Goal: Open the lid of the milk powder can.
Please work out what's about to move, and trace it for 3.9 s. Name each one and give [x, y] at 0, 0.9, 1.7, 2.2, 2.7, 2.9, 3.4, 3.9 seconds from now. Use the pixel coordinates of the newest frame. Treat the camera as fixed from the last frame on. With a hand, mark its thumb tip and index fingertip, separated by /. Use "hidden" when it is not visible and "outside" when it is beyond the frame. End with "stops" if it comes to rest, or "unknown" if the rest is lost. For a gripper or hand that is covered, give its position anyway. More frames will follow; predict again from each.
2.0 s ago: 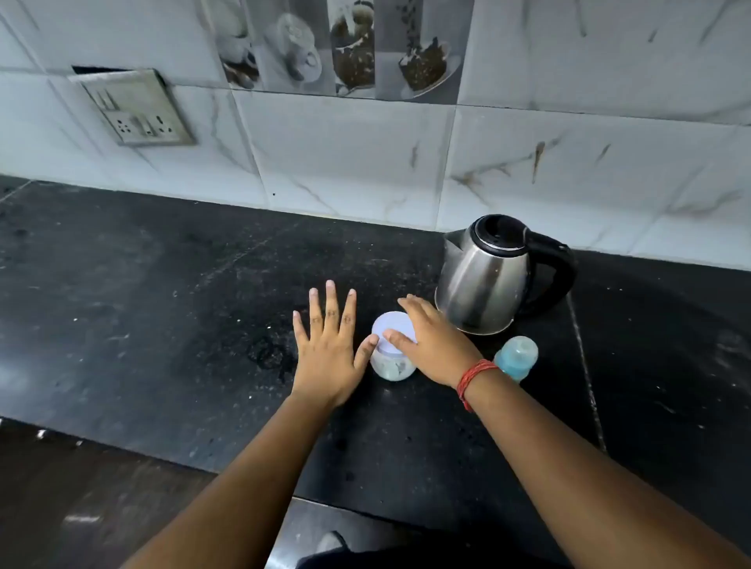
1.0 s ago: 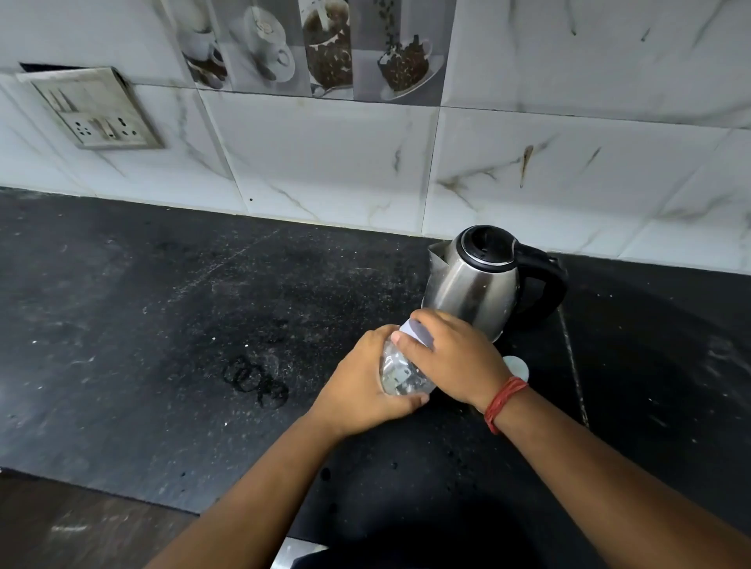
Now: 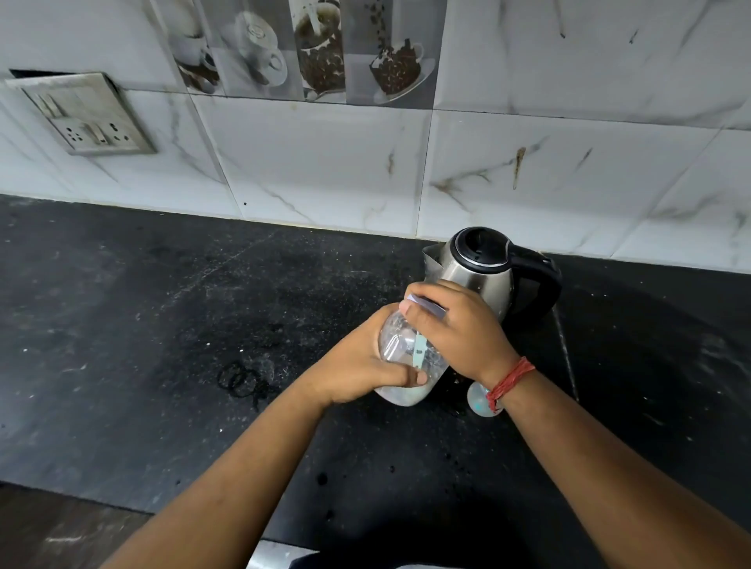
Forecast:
clear milk powder jar: [410, 359] [415, 359] [396, 339] [397, 339] [398, 335] [399, 337] [399, 334] [357, 323]
lavender jar lid: [425, 306] [428, 299] [404, 288] [409, 286] [408, 280] [412, 284] [410, 279] [441, 301]
mint green measuring spoon: [419, 352] [423, 366] [401, 344] [402, 343] [403, 339] [404, 343] [406, 339] [358, 324]
left hand: [423, 373]/[418, 315] [423, 374]/[429, 318] [403, 359]/[394, 300] [404, 358]/[396, 298] [403, 354]/[396, 291] [404, 359]/[397, 294] [414, 354]/[396, 290] [371, 357]/[346, 295]
right hand: [405, 299]/[404, 304] [406, 298]/[395, 294] [418, 300]/[408, 257] [420, 300]/[409, 252] [411, 293]/[418, 235] [400, 295]/[417, 231] [401, 291]/[425, 230] [464, 274]/[442, 281]

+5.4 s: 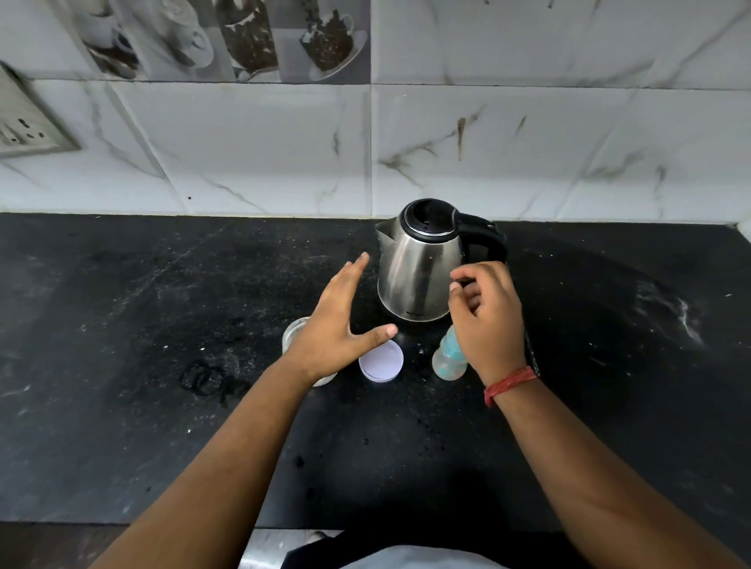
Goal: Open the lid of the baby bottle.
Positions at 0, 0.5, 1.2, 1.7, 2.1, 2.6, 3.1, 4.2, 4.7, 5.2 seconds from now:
clear baby bottle: [448, 364] [455, 364] [426, 340] [418, 347] [409, 344] [414, 346] [420, 330] [435, 306] [437, 318] [429, 331]
clear bottle cap: hidden [469, 334] [467, 305] [486, 295] [504, 332] [504, 359] [515, 360] stops
blue ring with bottle nipple: [453, 346] [461, 348] [442, 323] [437, 317] [423, 314] [428, 315] [445, 300] [456, 263] [455, 271] [445, 281]
left hand: [395, 327]/[364, 257] [445, 362]/[429, 298] [441, 356]/[425, 323] [439, 362]/[432, 335] [432, 356]/[421, 323] [441, 357]/[430, 321] [437, 346]/[439, 303] [447, 325]/[446, 317] [453, 333]/[456, 317] [447, 348]/[449, 342]
right hand: [458, 286]/[454, 277] [445, 349]/[454, 320] [432, 299]/[442, 309] [462, 283]/[457, 286] [480, 335]/[494, 323] [480, 338]/[491, 317] [411, 300]/[414, 298] [415, 276]/[409, 272] [418, 282]/[413, 271] [411, 299]/[409, 293]

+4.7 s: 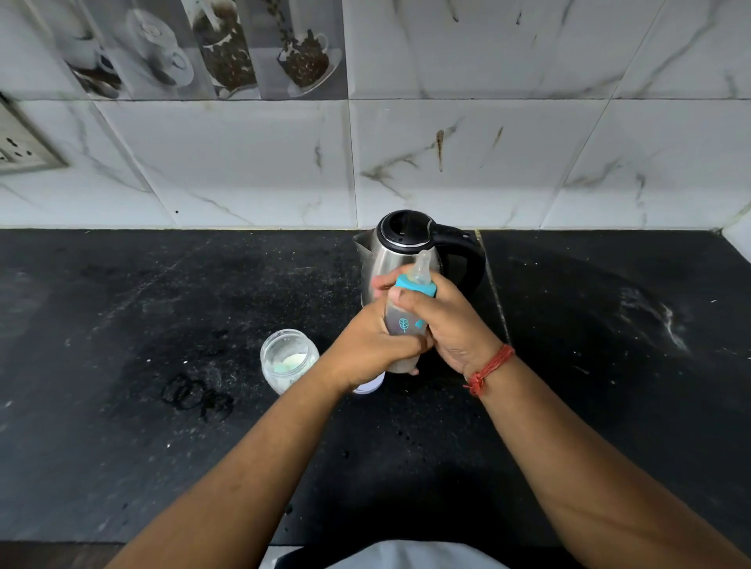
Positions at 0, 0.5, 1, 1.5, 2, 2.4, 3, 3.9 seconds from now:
clear baby bottle: [406, 330] [398, 343] [389, 331] [381, 338] [380, 344] [380, 348] [386, 336] [408, 362]
blue ring with bottle nipple: [417, 283] [407, 293] [394, 286] [386, 290] [385, 299] [385, 302] [428, 287] [445, 367]
left hand: [424, 344]/[426, 327] [417, 359]/[419, 354] [412, 342]/[406, 324] [405, 351]/[401, 329] [403, 354]/[400, 332] [403, 359]/[398, 336] [405, 346]/[397, 311] [413, 379]/[410, 357]
right hand: [385, 294]/[382, 283] [378, 311]/[377, 305] [391, 301]/[395, 265] [395, 296]/[391, 260] [388, 304]/[389, 268] [396, 311]/[390, 271] [419, 301]/[426, 277] [440, 379]/[440, 351]

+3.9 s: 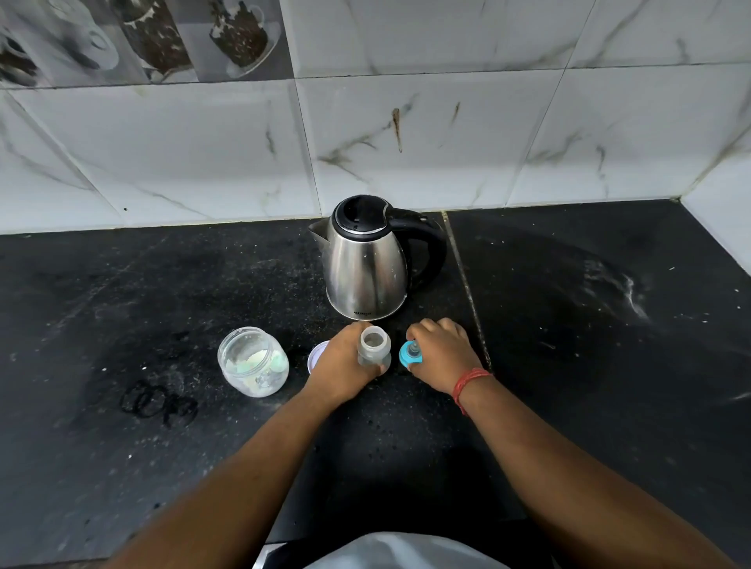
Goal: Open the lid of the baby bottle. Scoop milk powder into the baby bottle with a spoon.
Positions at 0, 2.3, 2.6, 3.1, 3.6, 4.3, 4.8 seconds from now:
clear milk powder jar: [253, 363] [264, 353] [265, 342] [279, 341] [277, 332] [279, 327] [269, 331]
mint green measuring spoon: [252, 366] hidden [284, 352] [285, 340] hidden hidden [272, 336]
left hand: [380, 367]/[376, 346] [290, 377]/[275, 321] [293, 363]/[268, 306] [305, 361]/[278, 307] [304, 354]/[275, 299] [299, 352]/[271, 298] [287, 356]/[254, 304]
right hand: [409, 365]/[408, 337] [277, 358]/[277, 360] [285, 343]/[260, 333] [304, 349]/[295, 340] [313, 359]/[299, 341] [284, 333]/[284, 329] [291, 325]/[295, 339]

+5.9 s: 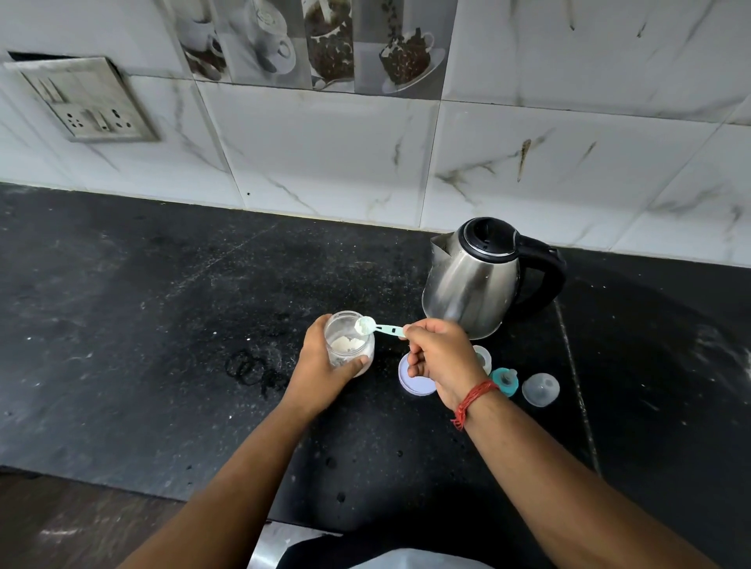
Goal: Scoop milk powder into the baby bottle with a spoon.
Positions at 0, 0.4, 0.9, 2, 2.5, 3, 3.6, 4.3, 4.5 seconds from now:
clear baby bottle: [481, 360] [481, 360] [481, 360] [511, 342] [489, 335] [475, 342] [479, 363] [464, 369] [464, 369]
mint green measuring spoon: [379, 328] [405, 318] [498, 319] [502, 323] [489, 320] [488, 334] [539, 328] [504, 310] [456, 299]
left hand: [364, 361]/[336, 319] [372, 344]/[335, 291] [466, 360]/[446, 308] [482, 354]/[469, 317] [481, 346]/[464, 309] [477, 356]/[469, 318] [484, 379]/[477, 349] [455, 365]/[438, 316] [414, 344]/[400, 299]
right hand: [406, 331]/[401, 339] [434, 324]/[427, 334] [525, 329]/[519, 332] [535, 328]/[528, 335] [515, 329]/[512, 339] [516, 340]/[512, 346] [569, 341]/[562, 344] [536, 322]/[530, 329] [489, 307]/[484, 315]

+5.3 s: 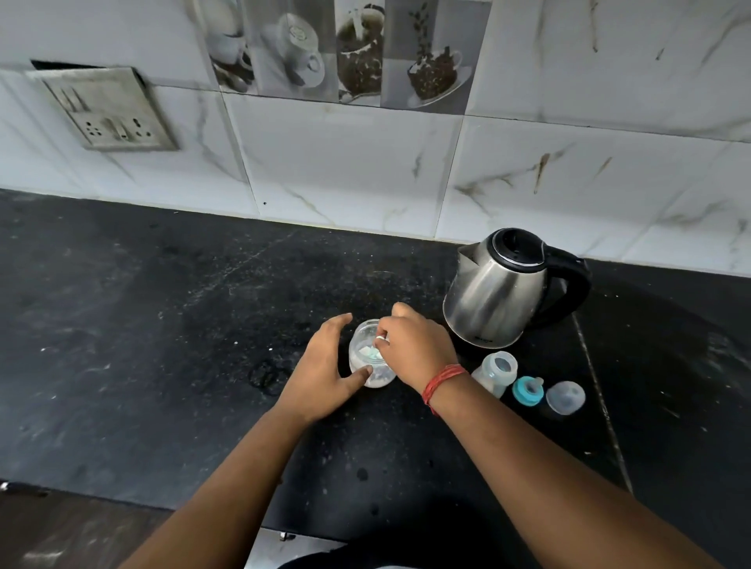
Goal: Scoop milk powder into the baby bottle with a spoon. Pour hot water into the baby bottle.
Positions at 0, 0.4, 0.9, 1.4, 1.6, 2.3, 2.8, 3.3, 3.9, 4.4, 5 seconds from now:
clear baby bottle: [494, 374] [494, 374] [494, 374] [494, 374] [494, 374] [495, 368] [471, 322] [459, 288] [449, 301] [452, 316] [458, 309]
mint green measuring spoon: [375, 347] [373, 348] [382, 351] [392, 354] [392, 354] [392, 354] [392, 354] hidden hidden hidden hidden
steel electric kettle: [500, 289] [500, 289] [500, 289] [500, 289] [500, 289] [504, 287] [529, 293] [580, 294] [596, 325] [600, 323] [611, 306]
left hand: [369, 368]/[347, 313] [371, 370]/[352, 315] [421, 348]/[409, 301] [512, 369]/[496, 325] [520, 378]/[499, 333] [510, 384]/[503, 350] [492, 336]/[480, 300] [480, 302]/[466, 265] [471, 321]/[456, 281] [471, 337]/[456, 295] [479, 330]/[461, 287]
right hand: [377, 333]/[380, 332] [376, 332]/[378, 333] [440, 305]/[443, 304] [577, 295]/[581, 290] [579, 295]/[599, 275] [553, 294]/[557, 274] [584, 301]/[594, 280] [653, 282]/[670, 259] [662, 291]/[679, 281] [666, 274]/[675, 267] [678, 243]/[675, 231]

